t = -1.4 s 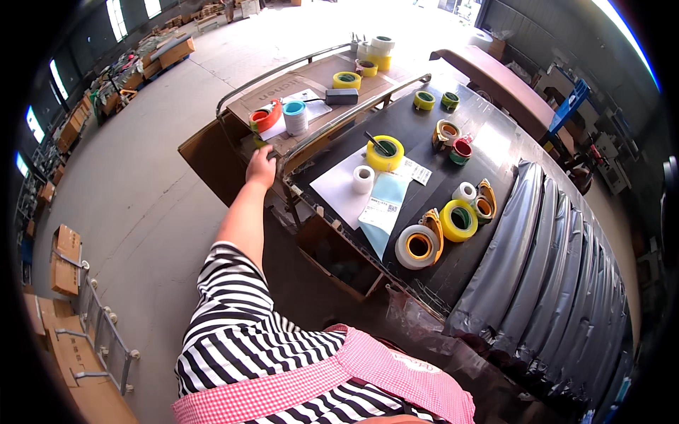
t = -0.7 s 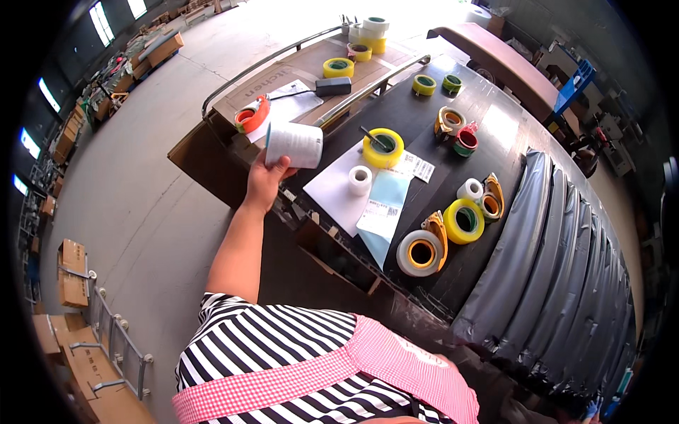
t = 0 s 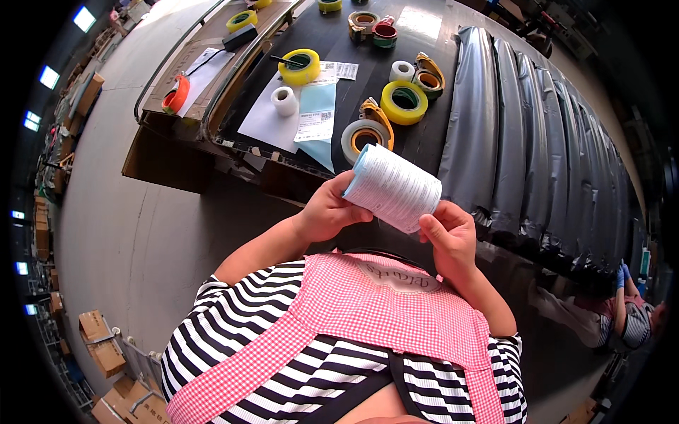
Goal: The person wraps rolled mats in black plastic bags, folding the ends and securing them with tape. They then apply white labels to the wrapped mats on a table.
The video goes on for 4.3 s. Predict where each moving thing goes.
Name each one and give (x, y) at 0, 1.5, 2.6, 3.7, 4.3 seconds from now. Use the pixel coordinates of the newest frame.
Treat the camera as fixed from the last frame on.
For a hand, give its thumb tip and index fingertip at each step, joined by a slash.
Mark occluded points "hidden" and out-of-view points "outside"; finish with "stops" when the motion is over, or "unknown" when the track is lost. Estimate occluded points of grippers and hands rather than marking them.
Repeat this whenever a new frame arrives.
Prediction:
roll of white labels on blue backing: (393, 189) (444, 216) (436, 208) (487, 210) (491, 210)
white printed label: hidden hidden (457, 213) (487, 108) hidden
left hand: (368, 217)/(380, 182) (427, 249)/(438, 232) (424, 234)/(436, 217) (472, 227)/(480, 220) (478, 226)/(483, 222)
right hand: (423, 220)/(417, 214) (467, 237)/(456, 229) (453, 228)/(455, 218) (478, 123)/(475, 114) (466, 117)/(460, 106)

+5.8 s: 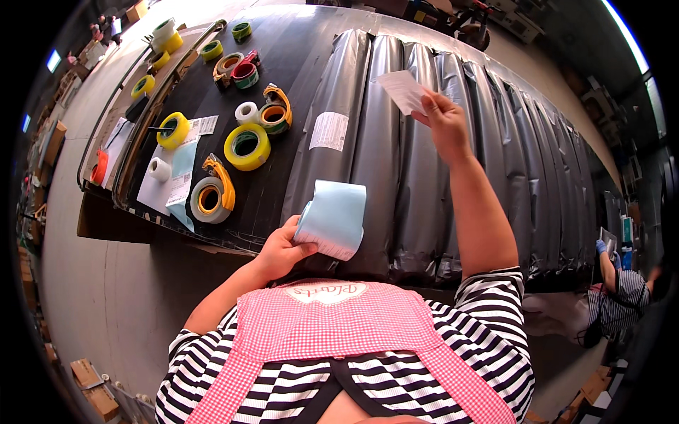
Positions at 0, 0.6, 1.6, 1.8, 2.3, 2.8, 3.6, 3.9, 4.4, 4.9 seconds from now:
roll of white labels on blue backing: (332, 219) (323, 226) (348, 204) (348, 207) (360, 226) (333, 221) (374, 211) (429, 213) (430, 207) (387, 213)
white printed label: (403, 92) (378, 138) stops
white printed label: hidden hidden hidden (349, 205) (411, 188) (429, 150) (427, 157) stops
white printed label: hidden hidden hidden hidden hidden hidden hidden hidden (434, 205) (480, 146)
left hand: (316, 248)/(322, 237) (305, 249)/(312, 227) (339, 226)/(348, 209) (343, 228)/(351, 215) (340, 249)/(346, 244) (318, 244)/(324, 235) (352, 211)/(360, 205) (426, 239)/(424, 220) (424, 235)/(423, 227) (380, 238)/(380, 231)
right hand: (420, 99)/(412, 92) (388, 172)/(381, 161) (358, 231)/(358, 200) (364, 233)/(366, 205) (432, 176)/(424, 185) (427, 168)/(424, 154) (424, 261)/(408, 244) (437, 244)/(444, 216) (453, 227)/(452, 214) (483, 162)/(482, 151)

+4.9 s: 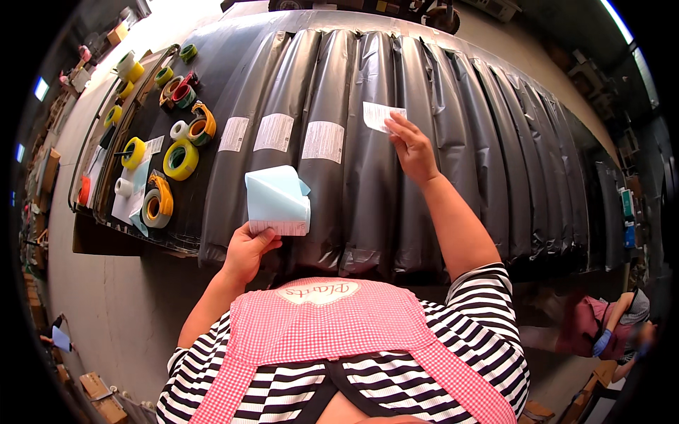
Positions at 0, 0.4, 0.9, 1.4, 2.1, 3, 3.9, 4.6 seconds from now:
roll of white labels on blue backing: (278, 205) (273, 208) (280, 199) (321, 200) (340, 219) (331, 223) (425, 214) (414, 215)
white printed label: (382, 118) (375, 141) stops
white printed label: hidden hidden hidden (320, 198) (361, 206) (414, 144) stops
left hand: (270, 230)/(274, 223) (265, 232)/(270, 226) (266, 209)/(271, 199) (321, 227)/(327, 218) (327, 237)/(332, 226) (320, 248)/(321, 232) (426, 248)/(419, 220) (400, 249)/(404, 236)
right hand: (391, 134)/(387, 122) (381, 190)/(376, 178) (350, 227)/(341, 217) (340, 225)/(334, 195) (372, 198)/(367, 202) (419, 154)/(412, 144) (436, 239)/(443, 209) (480, 148)/(470, 154)

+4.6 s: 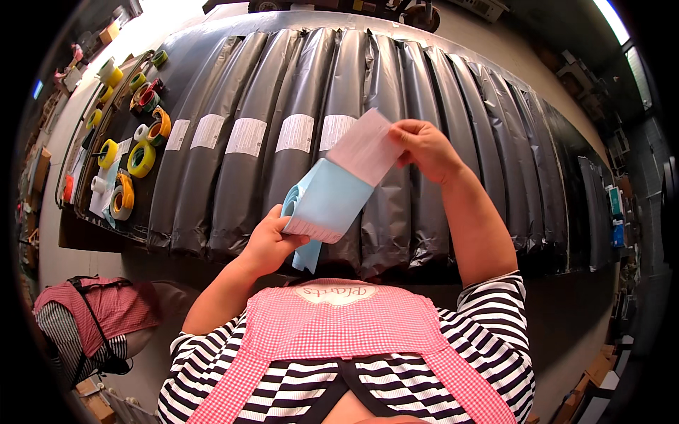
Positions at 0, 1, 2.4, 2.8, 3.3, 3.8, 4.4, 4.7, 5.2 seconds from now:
roll of white labels on blue backing: (321, 205) (302, 215) (419, 197) (410, 215) (386, 212) (391, 210) (435, 197) (452, 201) (431, 215)
white printed label: (367, 147) (391, 142) stops
white printed label: hidden hidden (438, 197) (457, 173) (437, 138) (434, 136) (431, 144) stops
left hand: (305, 239)/(311, 226) (289, 245)/(294, 235) (417, 224)/(419, 214) (404, 244)/(402, 235) (381, 245)/(375, 230) (385, 244)/(379, 229) (424, 201)/(419, 191) (446, 226)/(446, 210) (421, 238)/(427, 225)
right hand: (391, 128)/(383, 137) (394, 130)/(393, 114) (433, 220)/(439, 193) (453, 156)/(447, 166) (429, 154)/(427, 141) (411, 149)/(407, 132) (451, 234)/(448, 225) (463, 222)/(474, 194) (472, 186)/(464, 192)

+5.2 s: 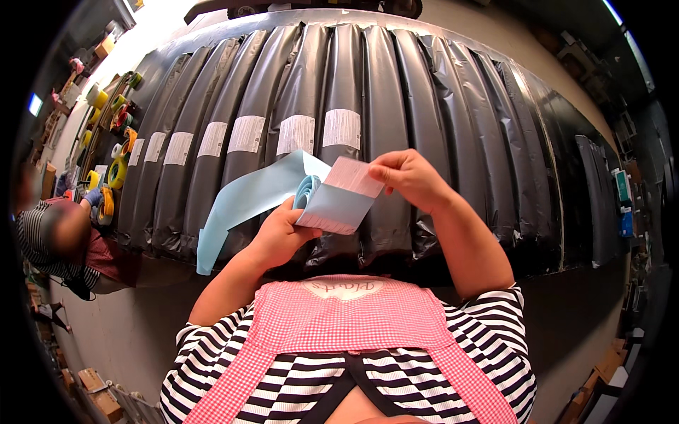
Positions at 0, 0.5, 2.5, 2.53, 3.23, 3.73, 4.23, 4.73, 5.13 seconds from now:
roll of white labels on blue backing: (329, 207) (305, 203) (413, 218) (412, 219) (269, 185) (298, 186) (412, 187) (455, 194) (431, 197)
white printed label: (354, 179) (390, 121) (408, 132) stops
white printed label: hidden hidden (473, 197) (473, 183) (438, 134) (434, 135) (440, 135) stops
white printed label: hidden hidden hidden hidden hidden hidden hidden (493, 194) (493, 124)
left hand: (317, 234)/(324, 219) (286, 241)/(291, 228) (406, 244)/(407, 231) (402, 245)/(403, 233) (264, 215)/(270, 200) (291, 212)/(293, 201) (391, 191)/(399, 184) (452, 215)/(452, 208) (416, 221)/(414, 216)
right hand: (369, 169)/(365, 178) (401, 139)/(394, 125) (452, 179)/(445, 184) (459, 161)/(451, 166) (427, 160)/(423, 148) (405, 152)/(400, 133) (439, 231)/(433, 221) (469, 208)/(472, 190) (498, 118)/(488, 122)

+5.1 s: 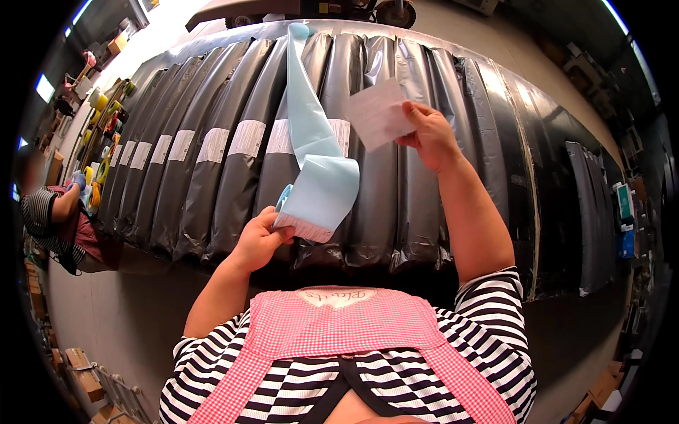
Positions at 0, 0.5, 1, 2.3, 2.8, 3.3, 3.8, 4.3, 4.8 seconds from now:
roll of white labels on blue backing: (315, 204) (276, 199) (283, 196) (336, 213) (312, 228) (301, 225) (311, 219) (351, 132) (389, 128)
white printed label: (380, 114) (383, 133) (379, 131) (388, 138) stops
white printed label: hidden hidden hidden (339, 205) (451, 117) (435, 92) (448, 111) (443, 128) (406, 173)
left hand: (293, 228)/(296, 223) (261, 214)/(268, 211) (266, 211)/(273, 207) (333, 243)/(340, 227) (303, 249)/(306, 241) (290, 241)/(293, 235) (299, 235)/(302, 230) (338, 155)/(362, 144) (367, 145)/(396, 138)
right hand: (401, 109)/(390, 116) (386, 149)/(383, 135) (364, 139)/(368, 122) (349, 233)/(352, 217) (461, 116)/(451, 113) (444, 97)/(444, 88) (465, 99)/(456, 103) (454, 132)/(445, 125) (422, 197)/(413, 185)

